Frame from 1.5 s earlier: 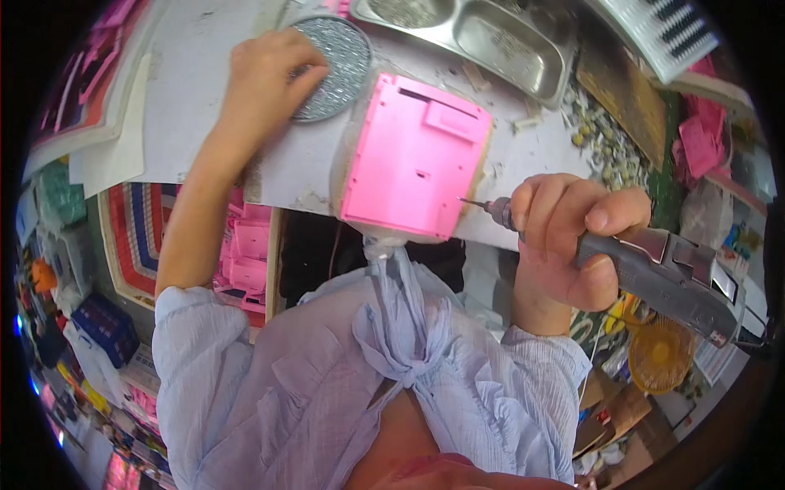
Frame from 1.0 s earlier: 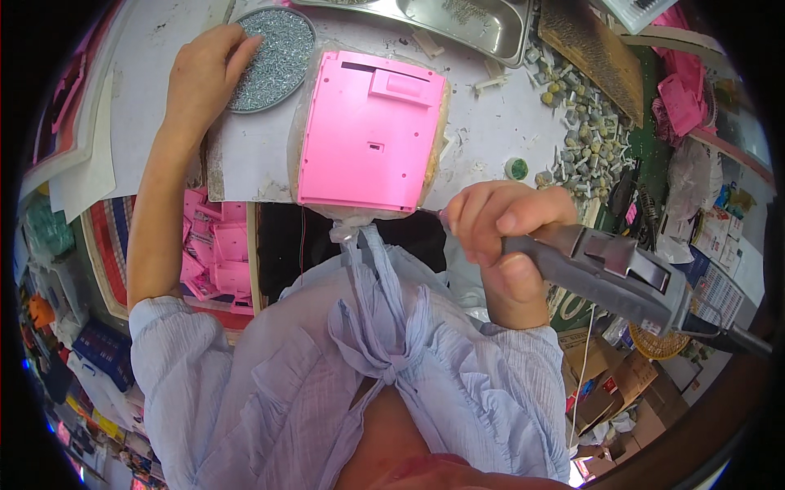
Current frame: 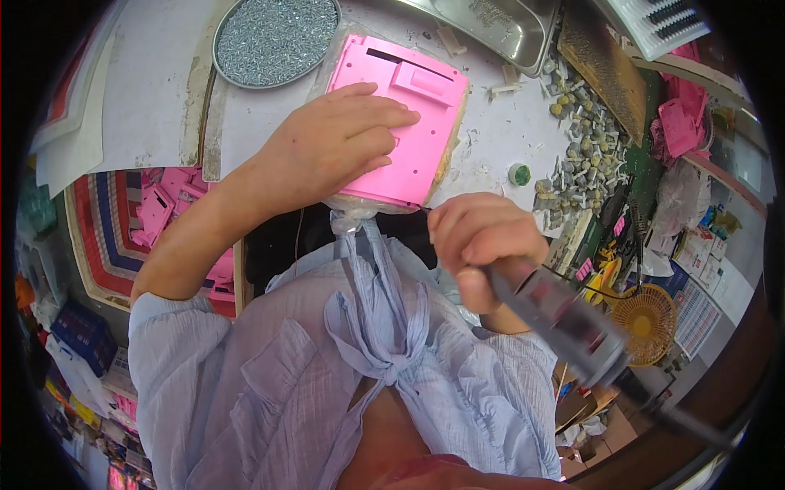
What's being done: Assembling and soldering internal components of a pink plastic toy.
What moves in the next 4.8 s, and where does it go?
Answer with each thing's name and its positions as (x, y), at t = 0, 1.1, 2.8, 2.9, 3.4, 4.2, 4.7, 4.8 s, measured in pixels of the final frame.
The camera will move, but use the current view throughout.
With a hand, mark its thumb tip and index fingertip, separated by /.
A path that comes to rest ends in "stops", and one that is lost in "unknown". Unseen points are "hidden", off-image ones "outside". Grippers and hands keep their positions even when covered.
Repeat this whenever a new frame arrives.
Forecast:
grey electric screwdriver: (552, 312) (588, 214) (602, 55) (595, 38) (666, 258) (664, 203) outside outside
left hand: (382, 158)/(385, 143) (375, 163)/(383, 150) (384, 159)/(381, 146) (383, 160)/(380, 147) (409, 186)/(420, 173) (389, 172)/(385, 156) (336, 111)/(329, 99) (336, 110)/(332, 96)
right hand: (452, 282)/(475, 251) (456, 163)/(478, 155) (477, 44)/(487, 42) (495, 41)/(486, 24) (647, 313)/(651, 256) (632, 278)/(609, 184) outside outside

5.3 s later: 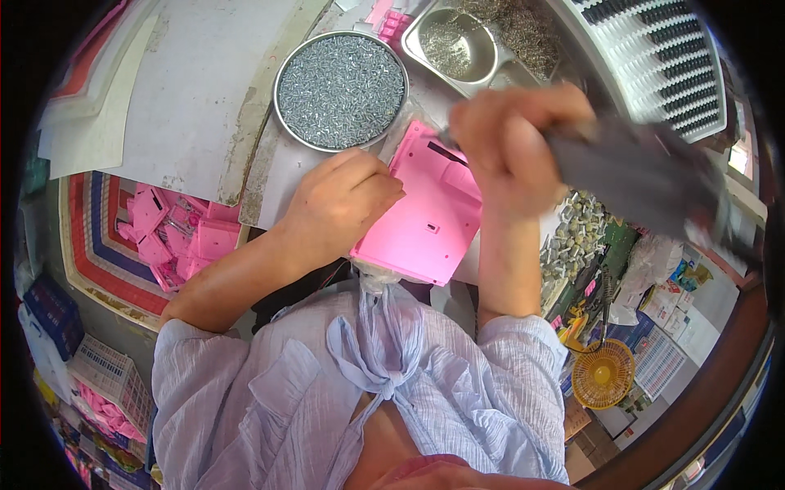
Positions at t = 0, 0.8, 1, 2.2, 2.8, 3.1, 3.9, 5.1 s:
grey electric screwdriver: (607, 169) (603, 254) (597, 253) (601, 280) (501, 322) (630, 291) (573, 239) (634, 225)
left hand: (394, 199)/(394, 188) (391, 206)/(384, 196) (379, 211)/(381, 197) (372, 241)/(369, 228) (383, 227)/(409, 212) (391, 228)/(421, 212) (418, 229)/(451, 213) (164, 257)/(166, 253)
right hand: (489, 121)/(504, 119) (515, 305)/(519, 237) (496, 315)/(499, 247) (475, 370)/(463, 306) (345, 308)/(366, 301) (575, 345)/(585, 301) (546, 253)/(549, 241) (616, 246)/(623, 217)

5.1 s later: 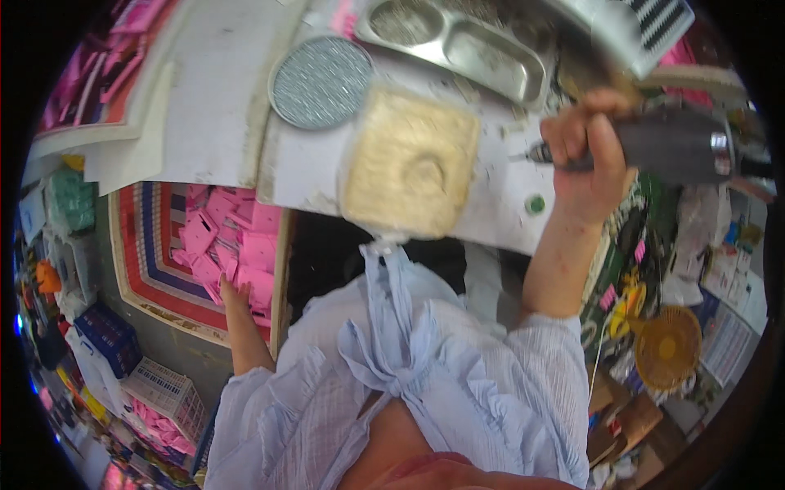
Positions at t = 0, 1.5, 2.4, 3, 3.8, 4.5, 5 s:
grey electric screwdriver: (650, 147) (634, 43) stops
open pink toy casing with circuit board: hidden (285, 31) (413, 158) stops
left hand: (212, 276)/(214, 273) (211, 90)/(232, 60) (393, 232)/(407, 201) (416, 211)/(436, 154) (404, 229)/(423, 219) (325, 226)/(317, 224) (340, 266)/(338, 253)
right hand: (594, 122)/(591, 93) (415, 174)/(411, 125) (457, 166)/(474, 174) (455, 239)/(458, 216) (472, 220)/(471, 196) (371, 218)/(365, 199) (357, 223)/(360, 207)

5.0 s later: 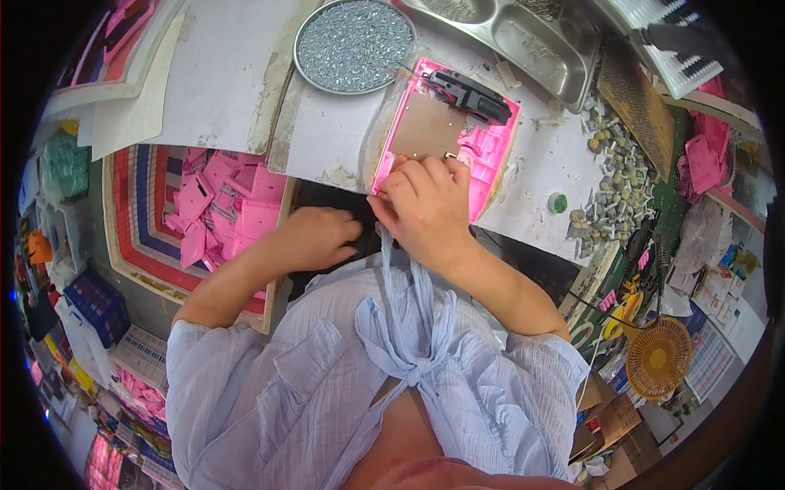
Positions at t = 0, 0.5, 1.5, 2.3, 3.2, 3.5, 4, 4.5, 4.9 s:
open pink toy casing with circuit board: (446, 140) (435, 144) (433, 140) (436, 141) (431, 145) (442, 143) stops
white plastic latch piece: hidden hidden hidden hidden (549, 122) (596, 142) (559, 203) (503, 205) (540, 228)
left hand: (353, 243)/(352, 230) (367, 203)/(370, 189) (367, 198)/(371, 185) (363, 198)/(371, 185) (364, 200)/(371, 185) (491, 47)/(493, 38) (516, 90)/(529, 82) (449, 171)/(448, 164) (471, 169)/(478, 162)
right hand: (380, 202)/(387, 185) (590, 102)/(597, 92) outside (467, 193)/(468, 186) (548, 134)/(549, 120) (582, 147)/(591, 130) (543, 216)/(561, 197) (486, 220)/(513, 205) (520, 240)/(539, 223)

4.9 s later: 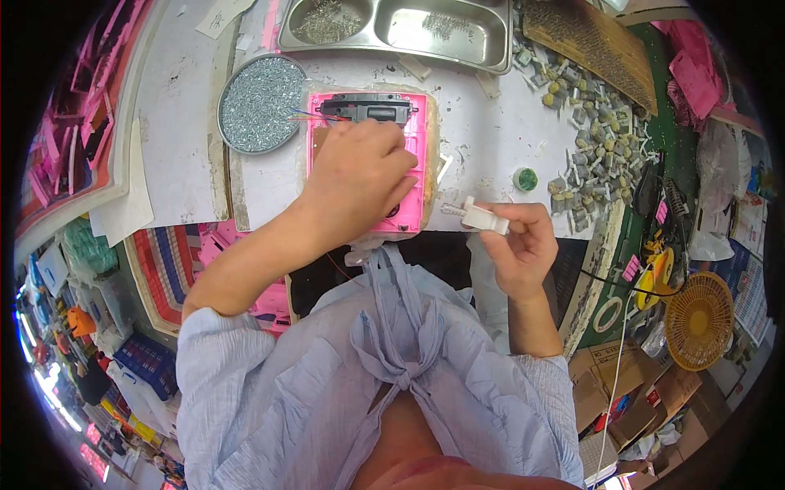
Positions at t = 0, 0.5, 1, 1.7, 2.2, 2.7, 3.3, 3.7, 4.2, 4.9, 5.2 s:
white plastic latch piece: (483, 219) (445, 184) (399, 178) (396, 176) (403, 179) stops
small grey plastic part with white stem: hidden hidden hidden hidden (568, 126) (491, 182) (558, 208) (559, 211) (560, 211) (536, 180) (528, 180)
left hand: (401, 179)/(403, 170) (377, 168)/(374, 161) (364, 159)/(360, 154) (360, 159)/(356, 154) (367, 155)/(367, 139) (492, 176)/(486, 190) (577, 44)/(572, 36) (560, 41)/(552, 34) (569, 39)/(560, 29) (422, 163)/(408, 163) (411, 207)/(411, 196)
right hand: (475, 236)/(492, 212) (456, 203)/(461, 176) (425, 195)/(417, 174) (417, 195)/(414, 173) (557, 118)/(572, 116) (503, 198)/(514, 188) (561, 235)/(568, 211) (564, 235)/(567, 215) (558, 238)/(568, 219) (536, 194)/(540, 167) (537, 188)/(535, 163)

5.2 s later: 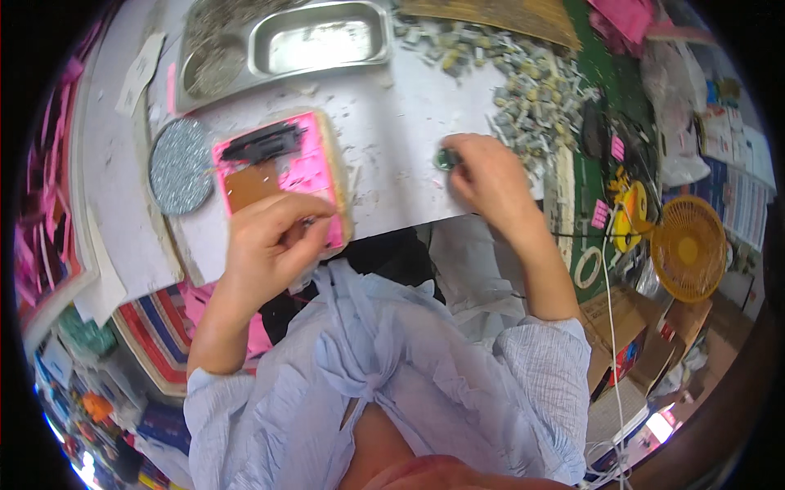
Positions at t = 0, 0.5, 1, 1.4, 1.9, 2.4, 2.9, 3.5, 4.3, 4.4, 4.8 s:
small grey plastic part with white stem: (451, 158) (346, 227) (343, 235) (336, 243) (328, 234) (337, 152) (316, 161) (289, 175) (299, 169) (305, 166) (308, 166)
left hand: (325, 225)/(322, 214) (347, 259)/(325, 244) (339, 259)/(323, 243) (323, 254)/(315, 238) (317, 246)/(300, 212) (317, 209)/(313, 195) (240, 182)/(229, 163) (261, 203)/(254, 197) (289, 182)/(297, 156) (294, 173)/(301, 155) (292, 166)/(295, 161)
right hand: (464, 163)/(453, 139) (357, 241)/(330, 198) (347, 253)/(331, 208) (348, 257)/(324, 234) (344, 238)/(322, 229) (343, 168)/(336, 138) (328, 172)/(320, 151) (299, 172)/(280, 161) (320, 165)/(308, 160) (322, 164)/(313, 155) (344, 156)/(334, 140)

